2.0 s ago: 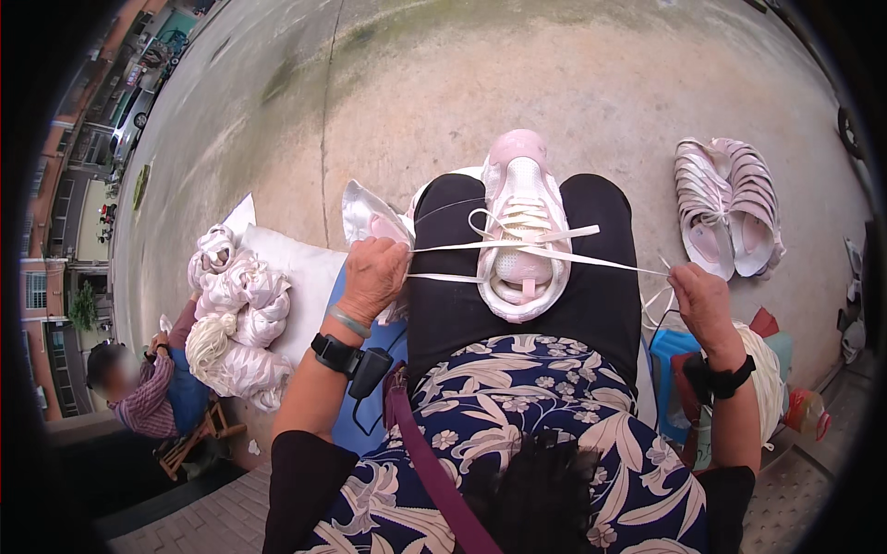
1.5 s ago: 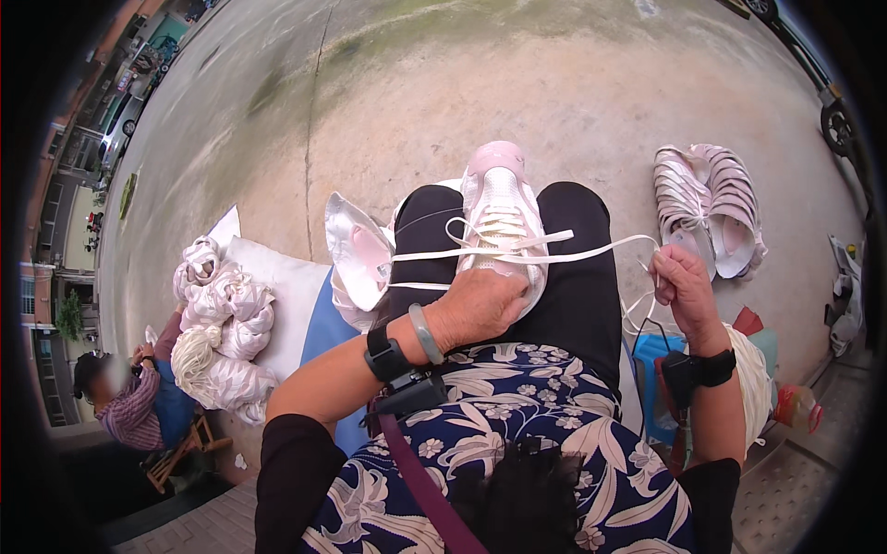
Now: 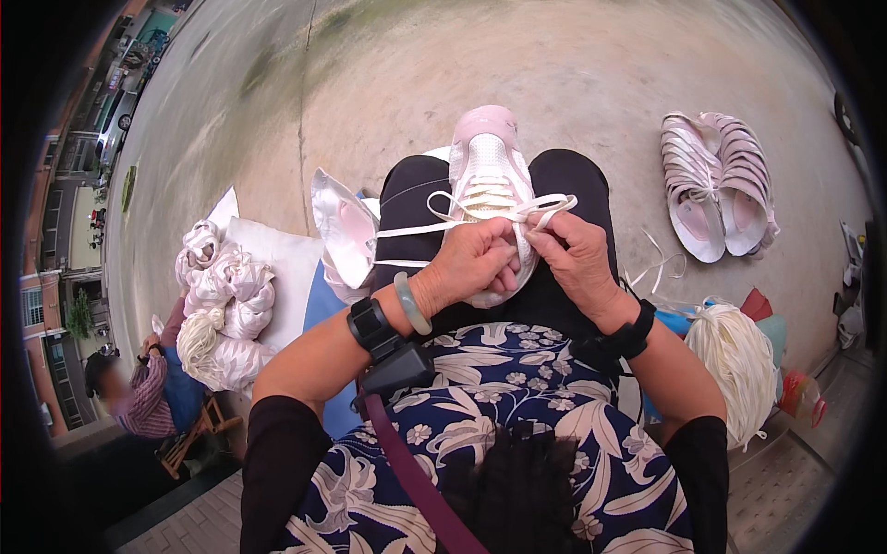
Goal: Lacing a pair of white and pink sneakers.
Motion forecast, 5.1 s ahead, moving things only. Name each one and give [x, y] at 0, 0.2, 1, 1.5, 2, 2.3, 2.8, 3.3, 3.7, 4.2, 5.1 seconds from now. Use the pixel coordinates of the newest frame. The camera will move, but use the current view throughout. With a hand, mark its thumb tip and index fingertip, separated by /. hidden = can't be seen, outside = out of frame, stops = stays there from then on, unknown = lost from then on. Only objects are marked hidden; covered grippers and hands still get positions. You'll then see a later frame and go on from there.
white shoelace: [504, 211] [501, 212] [496, 225] [495, 224] [492, 219] [492, 224] [501, 222] [511, 209] [513, 208] [514, 206] [500, 222]
left hand: [513, 249]/[522, 249] [516, 244]/[525, 246] [454, 285]/[452, 298] [426, 238]/[425, 217] [426, 250]/[429, 242] [375, 249]/[376, 244] [397, 246]/[401, 249] [459, 221]/[460, 228] [461, 215]/[461, 222] [464, 223]/[462, 229] [452, 230]/[453, 235]
right hand: [536, 230]/[535, 231] [536, 231]/[536, 237] [549, 232]/[541, 230] [526, 268]/[542, 233] [539, 250]/[552, 226] [548, 253]/[556, 221] [581, 237]/[588, 214] [485, 248]/[483, 257] [483, 243]/[479, 250] [477, 238]/[472, 244] [543, 288]/[551, 302]

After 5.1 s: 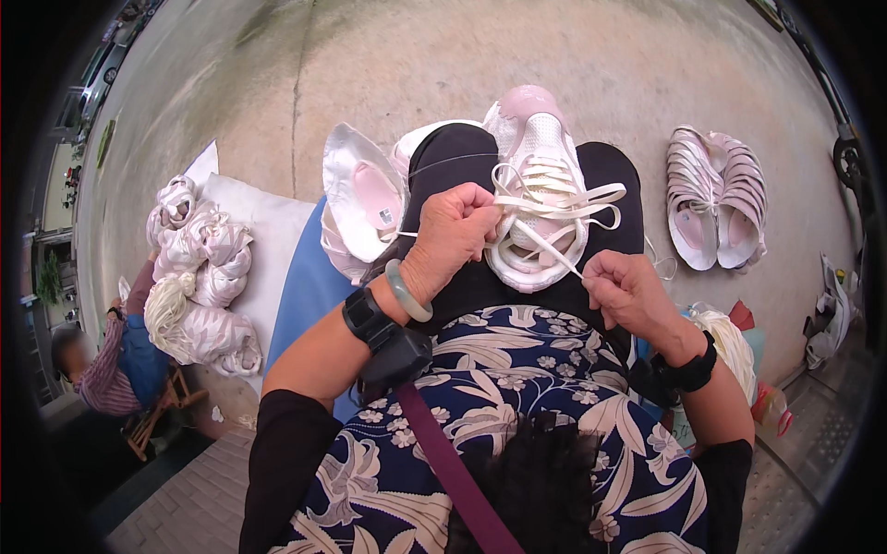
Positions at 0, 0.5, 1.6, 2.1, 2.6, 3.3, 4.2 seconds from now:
white and pink sneaker upper: [538, 194] [538, 191] [528, 178] [528, 178] hidden hidden hidden
white and pink sneaker upper: [364, 191] [364, 191] [416, 117] [444, 175] [526, 174] [528, 182] [517, 185]
white shoelace: [546, 208] [539, 174] [539, 174] [539, 174] hidden hidden hidden
left hand: [497, 208]/[496, 214] [349, 210]/[336, 217] [337, 129]/[329, 143] [434, 273]/[413, 220] [560, 282]/[562, 253] [534, 212]/[527, 190] [507, 241]/[495, 180]
right hand: [587, 280]/[591, 294] [588, 268]/[598, 284] [573, 211]/[596, 224] [566, 218]/[587, 225] [601, 219]/[593, 224] [565, 236]/[583, 216] [559, 250]/[576, 232]

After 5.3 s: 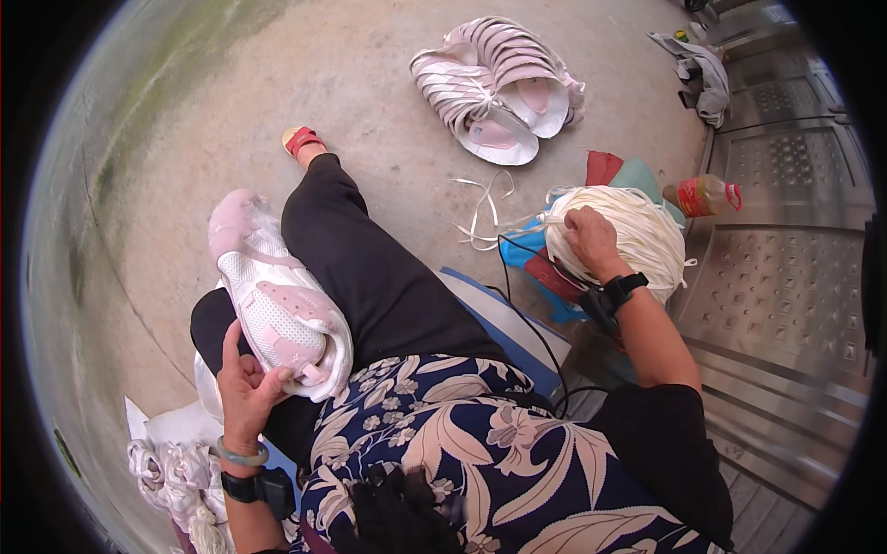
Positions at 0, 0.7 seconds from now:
right hand: [571, 232]/[571, 228] [497, 227]/[496, 228]

